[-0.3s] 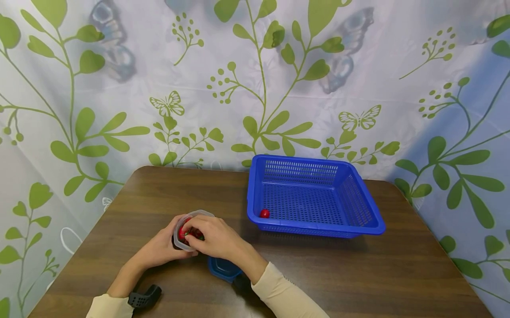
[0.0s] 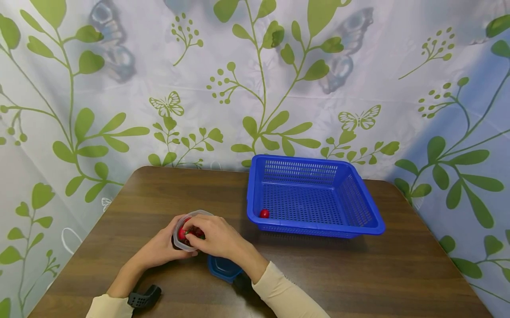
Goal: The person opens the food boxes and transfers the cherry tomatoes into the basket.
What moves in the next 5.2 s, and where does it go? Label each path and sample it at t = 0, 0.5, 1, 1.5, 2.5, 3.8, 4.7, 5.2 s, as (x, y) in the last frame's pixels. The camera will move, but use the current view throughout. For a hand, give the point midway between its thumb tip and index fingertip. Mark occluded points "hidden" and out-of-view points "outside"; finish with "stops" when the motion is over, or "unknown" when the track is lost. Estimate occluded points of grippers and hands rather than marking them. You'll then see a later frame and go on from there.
small red cherry tomato: hidden hidden hidden (199, 221) (215, 207) (237, 192) (257, 187) (265, 186)
right hand: (188, 235) (189, 233) (191, 229) (195, 224) (212, 208) (239, 192) (259, 185) (268, 183)

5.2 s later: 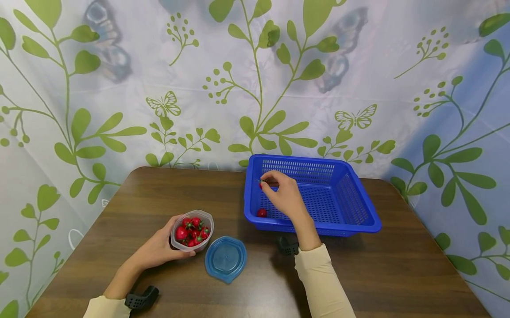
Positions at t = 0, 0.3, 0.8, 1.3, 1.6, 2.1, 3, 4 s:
small red cherry tomato: (261, 185) (266, 186) (268, 187) (268, 189) (263, 205) stops
right hand: (265, 183) (269, 182) (271, 184) (273, 184) (272, 184) (267, 184) (254, 185) (232, 196)

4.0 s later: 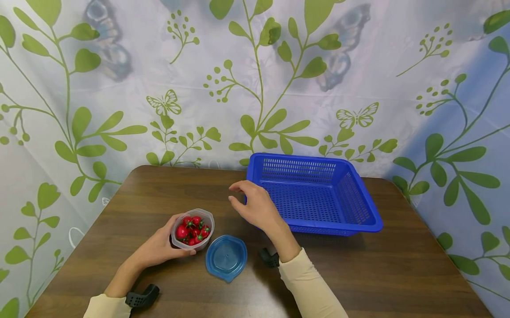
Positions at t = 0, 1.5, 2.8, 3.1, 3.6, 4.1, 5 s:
right hand: (233, 195) (198, 220) (186, 236) (186, 235) (185, 235) (184, 236) (181, 237)

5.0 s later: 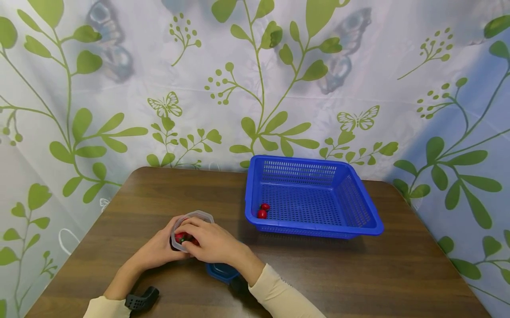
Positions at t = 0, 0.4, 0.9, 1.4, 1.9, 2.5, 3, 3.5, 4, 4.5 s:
large red cherry tomato: (180, 237) (183, 237) (188, 238) (192, 232) (195, 227) (202, 220) (208, 214) (214, 210) (220, 205) (230, 199)
right hand: (181, 240) (181, 241) (181, 242) (185, 235) (190, 229) (196, 222) (203, 217) (209, 213) (215, 209) (225, 202)

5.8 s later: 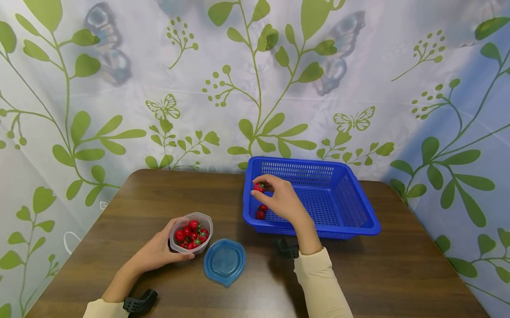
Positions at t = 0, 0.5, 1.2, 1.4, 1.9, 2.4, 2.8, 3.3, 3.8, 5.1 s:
large red cherry tomato: (258, 188) (272, 187) (282, 188) (283, 189) (272, 209) stops
right hand: (257, 190) (269, 189) (278, 189) (279, 189) (280, 190) (276, 188) (273, 186) (261, 187) (253, 190) (224, 206)

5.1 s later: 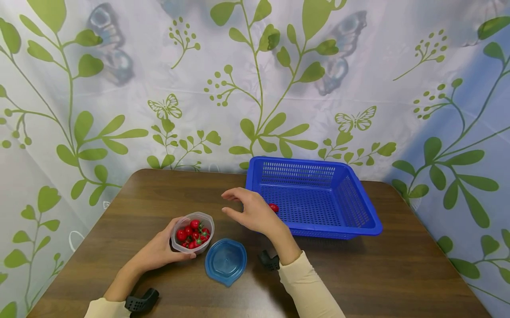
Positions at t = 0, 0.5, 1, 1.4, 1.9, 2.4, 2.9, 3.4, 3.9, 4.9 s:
right hand: (226, 205) (215, 212) (205, 219) (197, 227) (190, 232) (187, 235) (186, 237) (184, 238) stops

